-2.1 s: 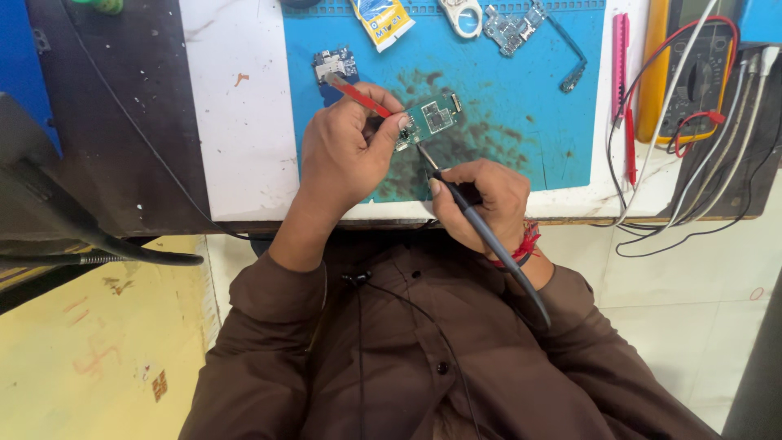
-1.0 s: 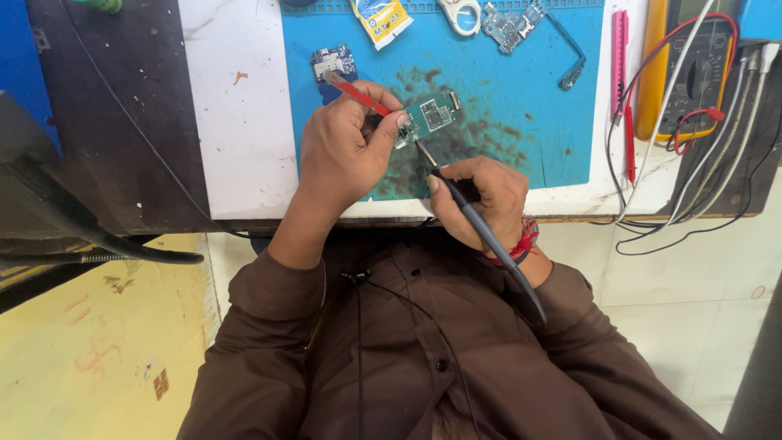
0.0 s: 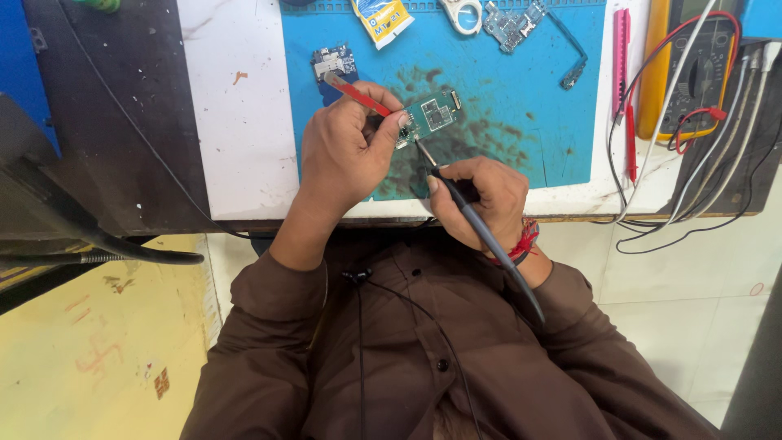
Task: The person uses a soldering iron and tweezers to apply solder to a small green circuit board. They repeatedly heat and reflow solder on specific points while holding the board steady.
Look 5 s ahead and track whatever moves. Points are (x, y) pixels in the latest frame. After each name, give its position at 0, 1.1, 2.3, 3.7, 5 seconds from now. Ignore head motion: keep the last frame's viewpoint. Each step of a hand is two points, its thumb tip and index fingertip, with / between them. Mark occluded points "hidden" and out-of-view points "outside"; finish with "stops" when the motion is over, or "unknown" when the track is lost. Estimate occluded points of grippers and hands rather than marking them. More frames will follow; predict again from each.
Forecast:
red tweezers: (360, 97) (361, 94) (360, 94) (359, 96) (364, 113)
right hand: (433, 179)/(448, 173) (432, 178)/(447, 172) (432, 179)/(448, 173) (430, 180)/(446, 174) (441, 170)/(452, 155)

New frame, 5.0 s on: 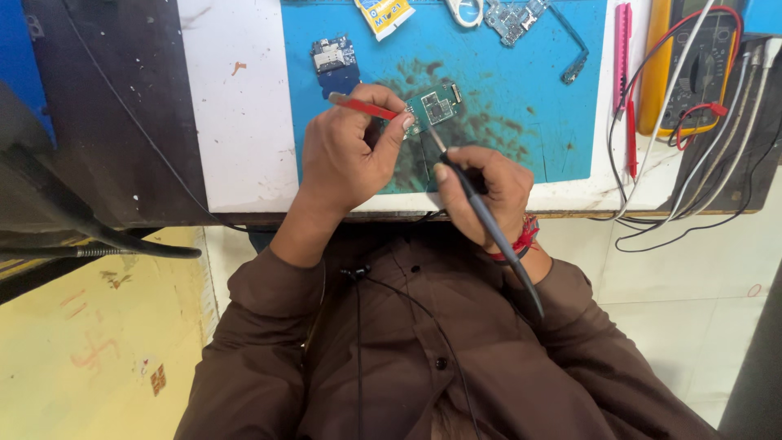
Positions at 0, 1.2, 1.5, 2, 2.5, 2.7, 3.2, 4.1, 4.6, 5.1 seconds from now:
grey soldering iron: (479, 205) (497, 185) (495, 193) (485, 192) (486, 195) (484, 198) stops
red tweezers: (365, 108) (350, 130) (355, 132) (343, 125) (359, 132) stops
left hand: (409, 118)/(396, 119) (390, 128)/(382, 123) (395, 131)/(387, 126) (391, 125)/(384, 122) (399, 129)/(390, 129) stops
right hand: (443, 166)/(455, 151) (461, 148)/(466, 112) (456, 157)/(463, 139) (443, 158)/(455, 150) (442, 162)/(453, 155) (439, 164)/(451, 158) stops

